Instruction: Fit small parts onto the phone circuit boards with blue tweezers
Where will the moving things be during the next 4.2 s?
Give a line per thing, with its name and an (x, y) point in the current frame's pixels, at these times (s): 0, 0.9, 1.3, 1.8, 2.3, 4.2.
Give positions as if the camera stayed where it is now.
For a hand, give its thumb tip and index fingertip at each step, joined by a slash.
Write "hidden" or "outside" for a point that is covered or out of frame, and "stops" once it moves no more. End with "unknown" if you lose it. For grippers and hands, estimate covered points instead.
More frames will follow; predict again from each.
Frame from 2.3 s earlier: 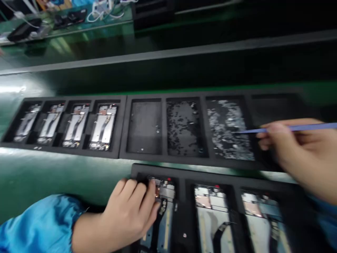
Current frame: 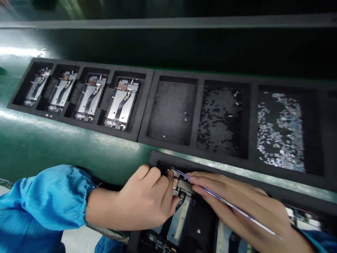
blue tweezers: (226, 202) (325, 147) (280, 145) (275, 146) (263, 188) hidden
left hand: (179, 196)/(174, 175) (176, 197)/(177, 171) (176, 188)/(171, 167) (175, 187)/(171, 169) (162, 185)/(160, 173) (158, 179)/(172, 169)
right hand: (207, 191)/(192, 181) (262, 146)/(253, 145) (244, 143)/(236, 141) (239, 144)/(231, 141) (221, 171)/(234, 172) unknown

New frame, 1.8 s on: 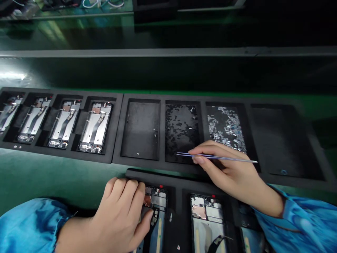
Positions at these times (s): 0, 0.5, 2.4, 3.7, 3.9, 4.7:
blue tweezers: (217, 157) (206, 200) hidden (221, 151) (226, 152) (251, 199)
left hand: (148, 209)/(145, 188) (135, 209)/(135, 194) (131, 203)/(145, 189) (187, 193)/(183, 184) (189, 196)/(185, 186) (199, 219)/(198, 201)
right hand: (194, 157)/(189, 156) (178, 188)/(187, 188) unknown

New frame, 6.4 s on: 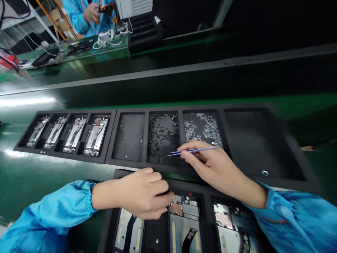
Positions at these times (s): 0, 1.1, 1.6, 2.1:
blue tweezers: (195, 150) (300, 194) (277, 196) hidden
left hand: (166, 210)/(170, 196) (208, 233)/(207, 205) (219, 219)/(216, 200) (224, 230)/(235, 207)
right hand: (182, 151)/(178, 154) (272, 192)/(267, 203) (261, 197)/(250, 200) outside

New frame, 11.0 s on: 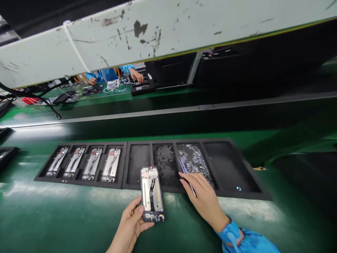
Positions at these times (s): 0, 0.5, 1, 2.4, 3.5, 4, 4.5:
blue tweezers: (187, 177) (195, 186) (221, 171) (218, 177) (162, 166) (178, 157) (176, 166)
open phone with circuit board: (152, 195) (152, 194) (152, 192) (158, 202) stops
left hand: (144, 205)/(142, 197) (153, 231)/(142, 199) (164, 216)/(157, 187) (175, 234)/(169, 205) (162, 222)/(160, 191) (161, 218)/(161, 191) (162, 218)/(161, 191)
right hand: (184, 182)/(180, 176) (186, 183)/(185, 181) (208, 166)/(204, 164) (206, 172)/(209, 187) (155, 167)/(152, 170) (167, 160)/(166, 163) unknown

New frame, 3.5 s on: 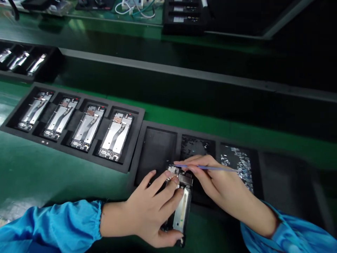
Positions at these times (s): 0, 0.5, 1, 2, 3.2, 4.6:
blue tweezers: (206, 168) (259, 167) (248, 183) (226, 217) (226, 186) (225, 178)
left hand: (181, 235)/(183, 192) (180, 230)/(183, 192) (181, 230)/(184, 192) (177, 184)/(179, 178) (175, 178)/(176, 170) (165, 177)/(176, 165)
right hand: (192, 165)/(182, 164) (224, 162)/(213, 163) unknown

